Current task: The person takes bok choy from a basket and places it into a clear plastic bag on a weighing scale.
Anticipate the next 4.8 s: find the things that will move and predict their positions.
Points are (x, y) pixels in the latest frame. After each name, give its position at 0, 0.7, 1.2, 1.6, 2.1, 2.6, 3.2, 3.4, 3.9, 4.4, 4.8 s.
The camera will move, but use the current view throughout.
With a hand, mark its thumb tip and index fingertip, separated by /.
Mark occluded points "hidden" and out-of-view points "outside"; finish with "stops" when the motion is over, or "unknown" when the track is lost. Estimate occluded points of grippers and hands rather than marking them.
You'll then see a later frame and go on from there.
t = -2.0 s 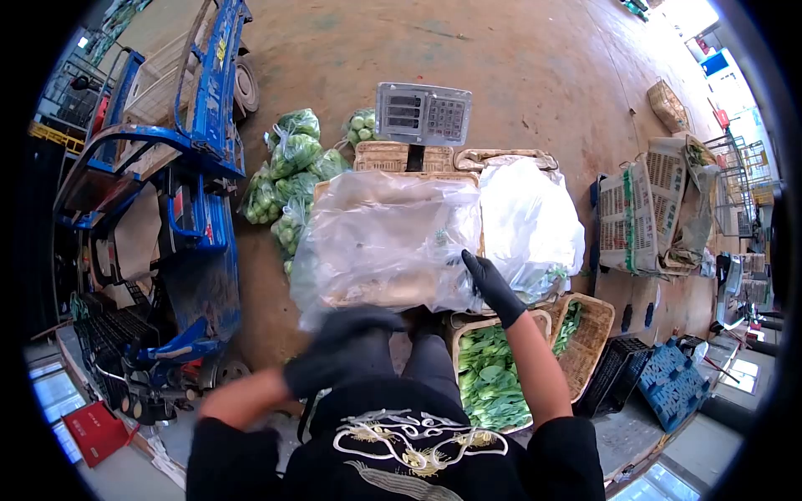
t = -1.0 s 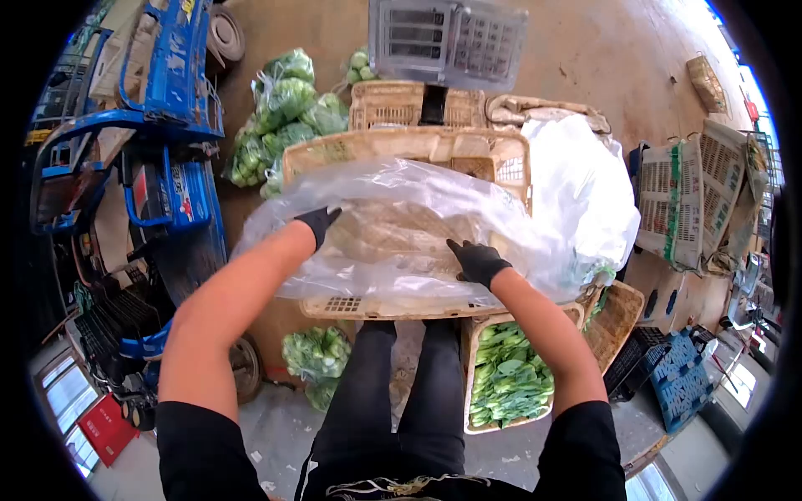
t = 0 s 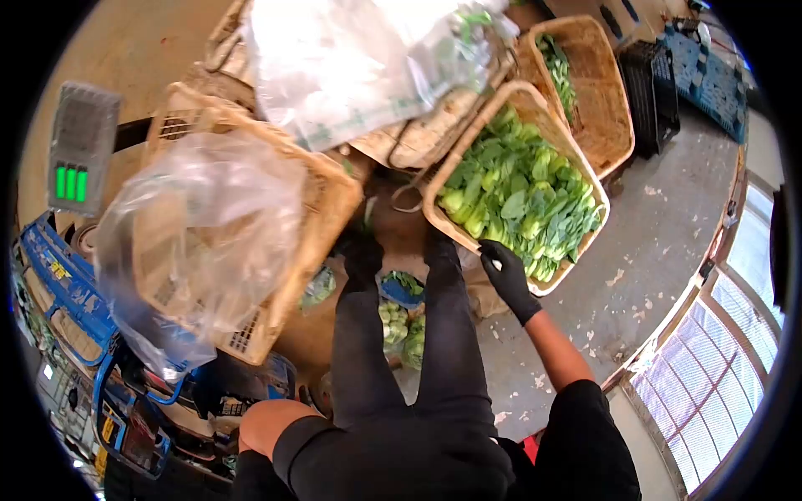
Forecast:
bok choy head: hidden (461, 180) (493, 283) (472, 287) (499, 267) (532, 328) (590, 326) (588, 333) (583, 349) (543, 341) (361, 354)
bok choy head: hidden hidden hidden (456, 188) (502, 204) (564, 304) (564, 329) (575, 335) (555, 343) (507, 341) (288, 374)
bok choy head: hidden hidden hidden hidden (491, 153) (491, 153) (508, 131) (495, 172) (501, 134) (503, 131) (492, 309)
left hand: outside (512, 269)/(512, 240) (503, 298)/(494, 265) (480, 303)/(462, 263) (498, 277)/(498, 242) (547, 310)/(552, 303) (570, 344)/(579, 329) (581, 349)/(590, 331) (570, 363)/(579, 335) (514, 371)/(523, 328) (305, 376)/(294, 317)
right hand: (485, 256)/(483, 244) (459, 184)/(454, 178) (486, 208)/(478, 195) (456, 199)/(454, 196) (522, 227)/(508, 206) (584, 298)/(554, 280) (520, 124)/(526, 120) (530, 167)/(525, 164) (514, 125)/(517, 130) (516, 123)/(510, 110) (556, 307)/(536, 256)

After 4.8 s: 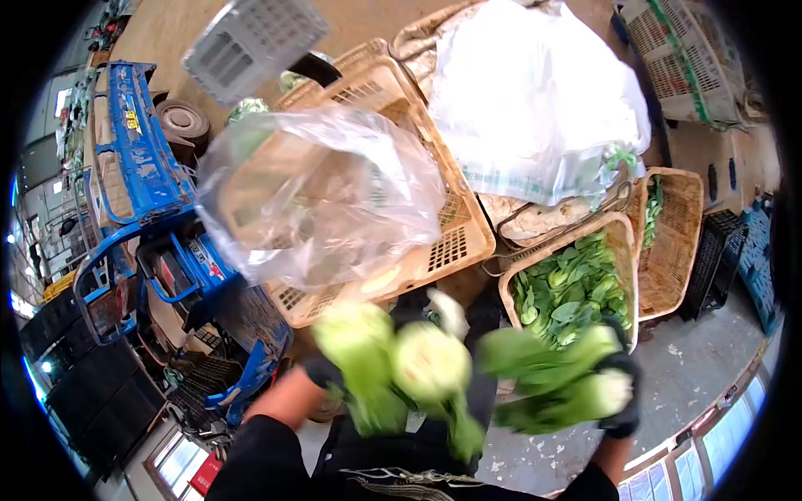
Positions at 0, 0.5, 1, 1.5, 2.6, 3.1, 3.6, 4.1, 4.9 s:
clear plastic bag: (320, 194) (320, 194) (355, 199) (369, 227) (369, 227) (369, 227) (369, 227) (369, 227) (343, 215)
bok choy head: (432, 369) (366, 145) (370, 154) hidden hidden hidden hidden hidden hidden
bok choy head: (360, 357) (359, 145) (370, 154) hidden hidden hidden hidden hidden hidden
bok choy head: (558, 376) (370, 199) (392, 202) (436, 219) hidden hidden hidden hidden hidden
bok choy head: hidden hidden hidden hidden (550, 378) (559, 392) (576, 414) (558, 398) (295, 235)
bok choy head: hidden hidden hidden hidden (585, 327) (585, 355) (594, 404) (570, 357) (277, 208)
bok choy head: hidden hidden hidden hidden (582, 312) (582, 312) (574, 310) (592, 318) (337, 216)
left hand: (375, 365)/(388, 315) (356, 177)/(359, 128) (295, 240)/(321, 203) (345, 304)/(357, 280) (544, 398)/(547, 364) (549, 403)/(565, 381) (565, 428)/(584, 416) (550, 408)/(563, 381) (283, 237)/(289, 236)
right hand: (592, 390)/(595, 355) (399, 174)/(405, 163) (417, 200)/(439, 188) (546, 316)/(554, 299) (570, 338)/(570, 332) (576, 371)/(590, 345) (590, 303)/(601, 306) (585, 322)/(606, 318) (275, 200)/(273, 191)

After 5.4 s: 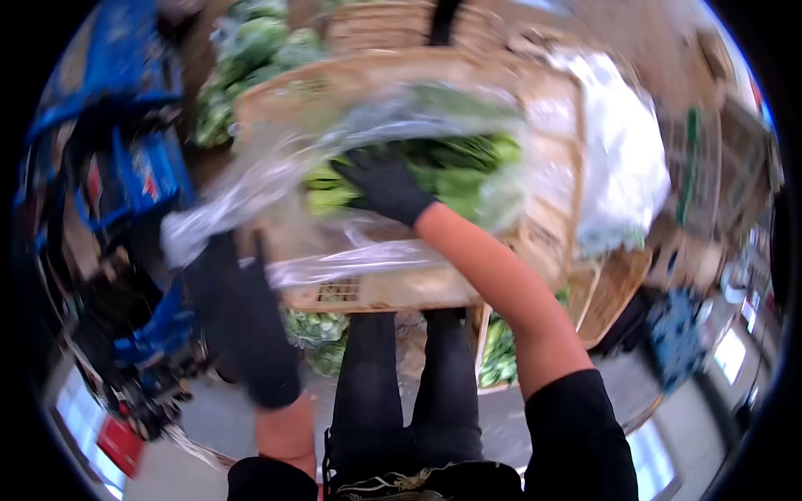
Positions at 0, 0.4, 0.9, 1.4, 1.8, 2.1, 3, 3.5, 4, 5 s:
clear plastic bag: (363, 188) (493, 240) (493, 240) (493, 240) (493, 240) (493, 240) (493, 240) (493, 240) (493, 240) (381, 194)
bok choy head: hidden hidden (531, 295) (565, 366) (544, 370) (556, 370) (541, 435) (548, 434) (601, 279) (402, 211)
bok choy head: hidden hidden hidden hidden (553, 340) (556, 350) (549, 436) (536, 433) (617, 263) (408, 203)
bok choy head: hidden hidden hidden hidden hidden hidden (563, 360) (563, 432) (650, 252) (430, 202)
left hand: (200, 289)/(198, 237) (527, 408)/(528, 386) (531, 372)/(535, 355) (555, 377)/(562, 352) (534, 381)/(541, 360) (546, 382)/(553, 362) (541, 442)/(541, 421) (537, 445)/(544, 415) (556, 271)/(556, 236) (249, 262)/(229, 238)
right hand: (350, 205)/(335, 163) (552, 341)/(557, 333) (524, 302)/(522, 297) (578, 352)/(578, 347) (555, 343)/(555, 342) (556, 352)/(562, 357) (561, 357)/(564, 354) (571, 399)/(570, 383) (684, 328)/(683, 222) (404, 232)/(380, 195)

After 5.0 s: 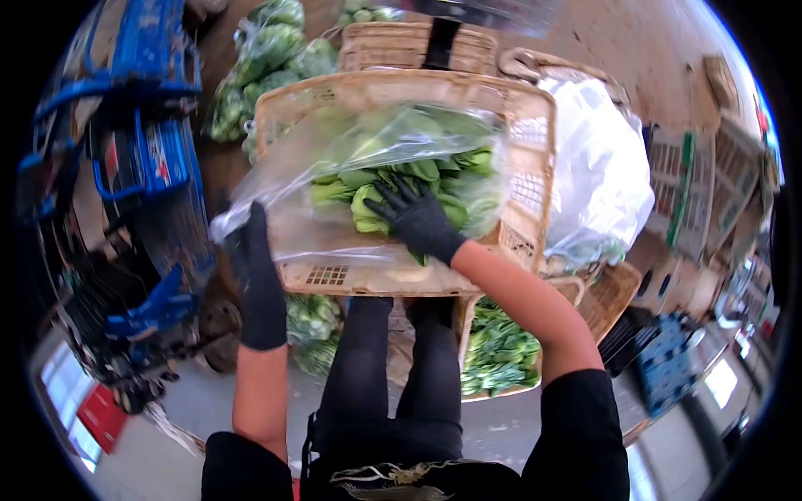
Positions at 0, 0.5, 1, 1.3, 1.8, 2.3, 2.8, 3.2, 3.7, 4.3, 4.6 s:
clear plastic bag: (370, 188) (439, 215) (485, 243) stops
bok choy head: hidden hidden hidden (518, 356) (538, 388) (527, 378) (533, 426) (524, 414) (516, 402) (469, 369) (473, 368)
bok choy head: hidden hidden hidden hidden (552, 368) (525, 354) (540, 413) (531, 398) (528, 378) (488, 332) (489, 338)
bok choy head: hidden hidden hidden hidden hidden hidden (556, 361) (544, 355) (535, 314) (553, 329) (543, 291)
left hand: (256, 228)/(243, 208) (226, 258)/(233, 200) (529, 390)/(534, 371) (513, 386)/(514, 373) (532, 396)/(547, 379) (527, 392)/(534, 370) (535, 421)/(537, 414) (528, 415)/(529, 407) (522, 404)/(523, 384) (488, 366)/(485, 341) (484, 367)/(485, 354)
right hand: (389, 225)/(371, 191) (459, 297)/(459, 294) (532, 373)/(537, 370) (523, 357)/(523, 359) (536, 389)/(549, 386) (526, 353)/(531, 357) (553, 363)/(550, 361) (550, 356)/(552, 359) (546, 322)/(546, 321) (561, 328)/(564, 324) (539, 298)/(546, 291)

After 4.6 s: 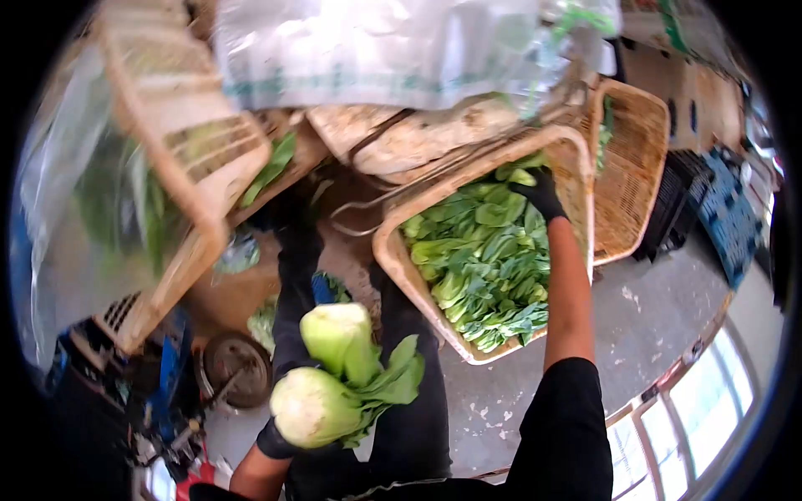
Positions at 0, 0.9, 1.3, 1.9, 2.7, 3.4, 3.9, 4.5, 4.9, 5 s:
clear plastic bag: (94, 200) (87, 228) (66, 237) stops
bok choy head: (323, 406) (68, 280) (79, 276) hidden hidden hidden hidden hidden hidden hidden
bok choy head: (341, 341) (55, 269) (73, 264) hidden hidden hidden hidden hidden hidden hidden
bok choy head: (516, 175) (45, 269) hidden hidden hidden hidden hidden hidden hidden hidden
bok choy head: hidden hidden hidden hidden (428, 238) (421, 383) (445, 496) (465, 492) (410, 497) outside
bok choy head: hidden hidden hidden hidden hidden (443, 269) (473, 457) (440, 487) (447, 469) (460, 488)
bok choy head: hidden hidden hidden hidden hidden hidden hidden (462, 306) (475, 398) (459, 446)
left hand: (336, 407)/(346, 372) (56, 292)/(71, 264) (56, 352)/(52, 340) unknown
right hand: (512, 190)/(524, 174) (42, 271)/(43, 243) (85, 275)/(66, 255) (52, 314)/(31, 296) (422, 249)/(422, 243) (447, 295)/(437, 285) (487, 489)/(489, 435) (457, 312)/(451, 305) (478, 421)/(492, 382) (463, 468)/(473, 429)

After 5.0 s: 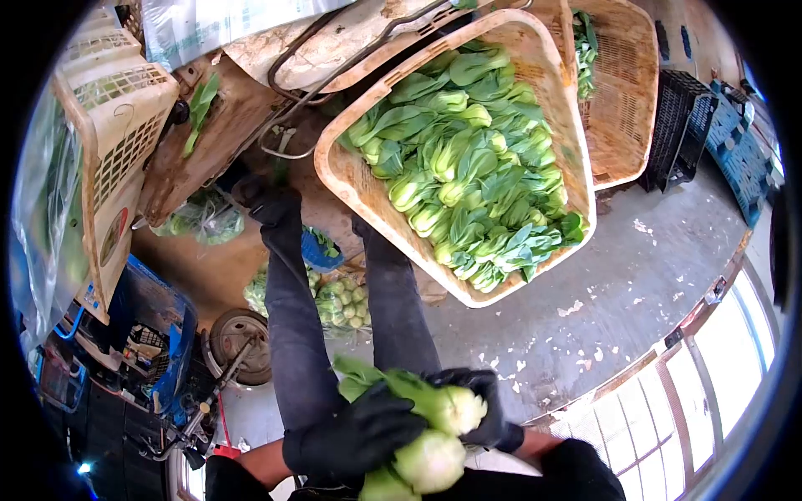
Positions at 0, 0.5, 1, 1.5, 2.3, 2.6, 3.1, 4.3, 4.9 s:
clear plastic bag: (44, 213) (44, 213) (44, 213) (44, 213) (44, 213) (54, 165) hidden hidden hidden
bok choy head: (386, 488) (375, 476) (337, 487) hidden hidden hidden hidden hidden hidden
bok choy head: (429, 460) (432, 477) (401, 490) hidden hidden hidden hidden hidden hidden
bok choy head: (432, 401) (467, 469) (450, 484) hidden hidden hidden hidden hidden hidden
bok choy head: hidden (460, 257) (518, 253) hidden hidden (58, 169) hidden hidden hidden
bok choy head: hidden hidden hidden hidden hidden hidden hidden (490, 298) (488, 348)
bok choy head: hidden hidden hidden hidden hidden hidden hidden (556, 268) (532, 258)
left hand: (394, 455)/(415, 430) (404, 477)/(436, 455) outside/(429, 482) unknown
right hand: (442, 431)/(453, 378) (449, 284)/(447, 274) (499, 286)/(528, 230) unknown

